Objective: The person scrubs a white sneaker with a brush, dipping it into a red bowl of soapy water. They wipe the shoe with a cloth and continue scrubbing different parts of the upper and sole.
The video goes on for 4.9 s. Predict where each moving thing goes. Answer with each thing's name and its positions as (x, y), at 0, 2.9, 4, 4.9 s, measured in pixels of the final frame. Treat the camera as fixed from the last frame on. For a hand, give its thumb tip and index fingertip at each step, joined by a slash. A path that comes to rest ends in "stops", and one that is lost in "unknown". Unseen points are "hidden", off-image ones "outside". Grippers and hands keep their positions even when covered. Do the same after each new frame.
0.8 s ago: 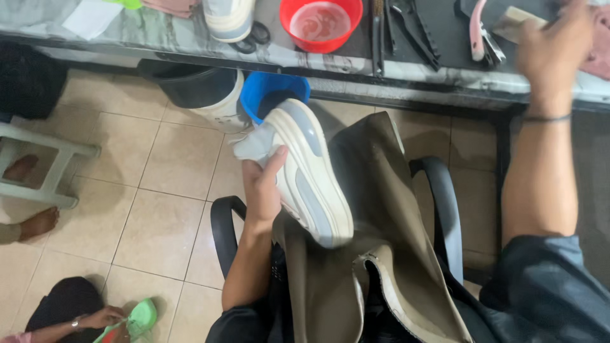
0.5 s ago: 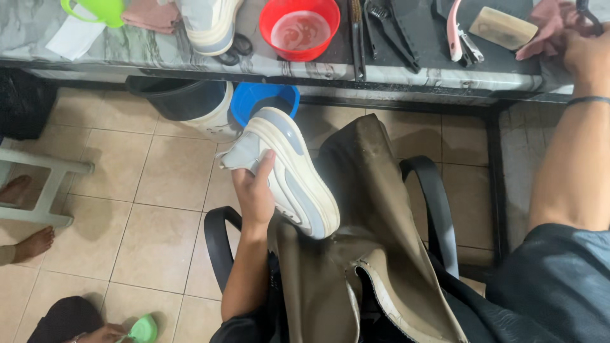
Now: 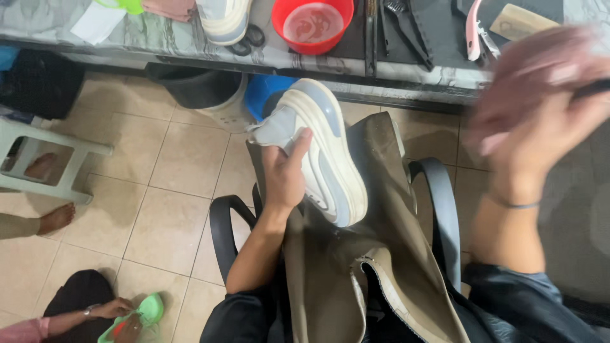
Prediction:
white and grey sneaker: (319, 152) (293, 153) (334, 181) (340, 180)
small black brush: (591, 89) (358, 32) (365, 141) (412, 90)
dusty pink cloth: (526, 81) hidden hidden outside
left hand: (308, 129)/(298, 109) (277, 118)/(279, 144) (336, 133)/(343, 146) (338, 137)/(332, 157)
right hand: (473, 79)/(467, 69) (387, 30)/(370, 25) (349, 129)/(375, 135) (402, 69)/(421, 81)

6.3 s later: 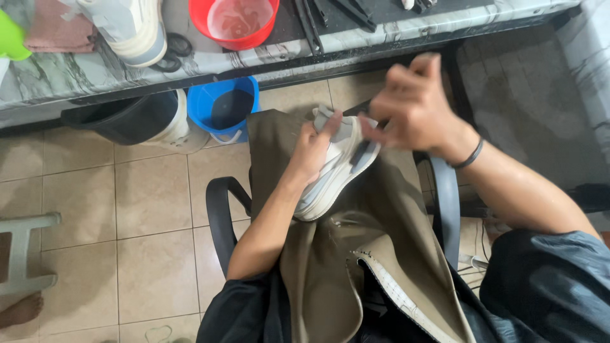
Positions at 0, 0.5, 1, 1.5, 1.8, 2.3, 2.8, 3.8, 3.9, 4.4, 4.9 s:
white and grey sneaker: (338, 164) (342, 163) (345, 158) (356, 130) (382, 123) (405, 125) (356, 169) (338, 163) (341, 165) (362, 173) (361, 181)
small black brush: (376, 133) (378, 129) (448, 81) (466, 116) (481, 142) (497, 184) (452, 48) outside (393, 24) (423, 96) (398, 134)
left hand: (339, 112)/(346, 126) (341, 113)/(345, 131) (342, 114)/(340, 138) (362, 129)/(355, 114) (390, 146)/(385, 122) (407, 146)/(402, 130) (362, 112)/(362, 113) (332, 110)/(342, 113) (336, 112)/(347, 118) (369, 118)/(382, 120) (374, 122)/(383, 121)
right hand: (364, 112)/(388, 121) (368, 108)/(385, 112) (439, 58)/(465, 77) (478, 127)/(474, 115) (489, 156)/(488, 144) (501, 195)/(499, 184) (471, 66)/(469, 45) (383, 6)/outside (420, 28)/(410, 15) (410, 79)/(435, 88) (383, 117)/(406, 124)

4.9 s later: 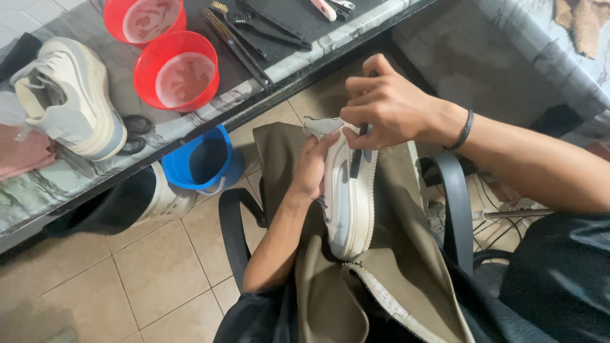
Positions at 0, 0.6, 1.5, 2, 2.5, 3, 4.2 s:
white and grey sneaker: (347, 189) (347, 183) (347, 181) (339, 177) (262, 162) (300, 169) (337, 165)
small black brush: (362, 136) (388, 127) (412, 90) (387, 34) (212, 65) (367, 82) (391, 116)
left hand: (338, 132)/(346, 128) (334, 135)/(342, 129) (332, 141)/(345, 137) (318, 152)/(329, 151) (244, 143)/(254, 155) (291, 144)/(293, 167) (341, 134)/(319, 171)
right hand: (343, 126)/(366, 125) (374, 117)/(396, 122) (399, 76)/(421, 83) (360, 33)/(389, 33) (223, 54)/(222, 59) (351, 72)/(374, 75) (393, 86)/(412, 107)

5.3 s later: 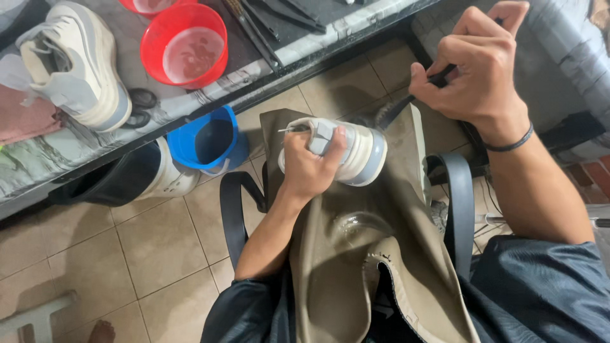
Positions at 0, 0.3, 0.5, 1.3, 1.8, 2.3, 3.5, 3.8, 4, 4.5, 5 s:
white and grey sneaker: (345, 152) (338, 147) (335, 148) (335, 148) (339, 150) (338, 148) (324, 151) (308, 153) (295, 148) (265, 141) (297, 152)
small black brush: (424, 88) (405, 107) (380, 142) (378, 145) (402, 115) (404, 108) (398, 66) outside (219, 30) (251, 12) (389, 76)
left hand: (342, 129)/(329, 159) (340, 128)/(326, 156) (342, 125)/(323, 158) (346, 125)/(327, 157) (342, 124)/(321, 155) (341, 126)/(324, 157) (318, 129)/(315, 156) (294, 128)/(297, 153) (305, 155)/(302, 142) (272, 137)/(267, 135) (303, 119)/(290, 146)
right hand: (419, 65)/(442, 80) (393, 87)/(417, 99) (371, 116)/(393, 130) (366, 120)/(392, 132) (393, 92)/(416, 106) (393, 86)/(421, 103) (388, 39)/(413, 57) outside (229, 26)/(226, 23) (270, 7)/(258, 3) (375, 57)/(399, 70)

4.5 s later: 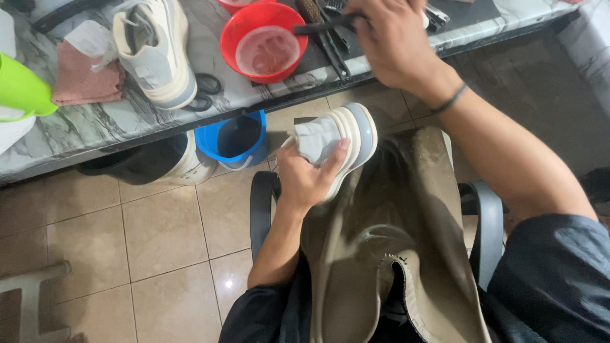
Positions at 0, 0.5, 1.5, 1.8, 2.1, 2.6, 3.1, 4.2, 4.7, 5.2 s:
white and grey sneaker: (335, 145) (371, 161) (384, 163) (386, 164) (391, 169) (397, 170) (391, 171) (392, 171) (395, 181) (391, 185)
small black brush: (338, 22) (455, 103) (449, 149) (459, 141) (477, 133) (499, 101) (444, 169) (488, 128) (459, 166) (484, 130)
left hand: (345, 142)/(337, 139) (384, 130)/(364, 154) (399, 141)/(387, 146) (401, 147)/(396, 144) (405, 158)/(400, 155) (409, 166)/(395, 173) (409, 165)/(402, 158) (397, 176)/(389, 159) (398, 193)/(399, 165) (395, 200)/(390, 169)
right hand: (358, 20)/(347, 15) (445, 83)/(466, 99) (448, 114)/(472, 137) (461, 113)/(477, 131) (488, 99)/(506, 122) (501, 75)/(529, 98) (441, 147)/(459, 158) (487, 105)/(508, 124) (466, 134)/(480, 150) (478, 108)/(502, 125)

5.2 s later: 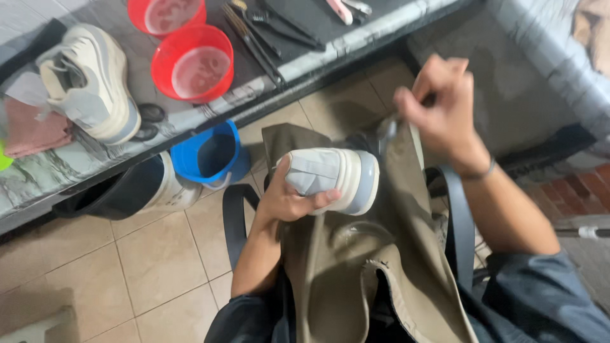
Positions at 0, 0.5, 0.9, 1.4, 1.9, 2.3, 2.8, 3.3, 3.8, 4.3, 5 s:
white and grey sneaker: (332, 180) (325, 172) (324, 172) (323, 183) (323, 166) (315, 163) (304, 169) (302, 174) (332, 175) stops
small black brush: (410, 112) (410, 116) (417, 116) (406, 105) (407, 93) (314, 35) (227, 62) (323, 57) (379, 122) (386, 110) (372, 125)
left hand: (336, 195)/(330, 165) (330, 185)/(322, 157) (329, 183)/(324, 158) (327, 198)/(322, 167) (331, 179)/(309, 159) (324, 174)/(319, 169) (298, 161)/(295, 180) (288, 154)/(282, 179) (325, 130)/(308, 169) (336, 125)/(346, 144) (333, 124)/(342, 137)
right hand: (400, 92)/(424, 105) (408, 94)/(425, 112) (419, 84)/(445, 107) (401, 86)/(418, 102) (398, 73)/(419, 91) (344, 40)/(322, 29) (244, 55)/(235, 57) (330, 62)/(322, 59) (372, 94)/(402, 105) (377, 86)/(408, 107) (371, 100)/(384, 114)

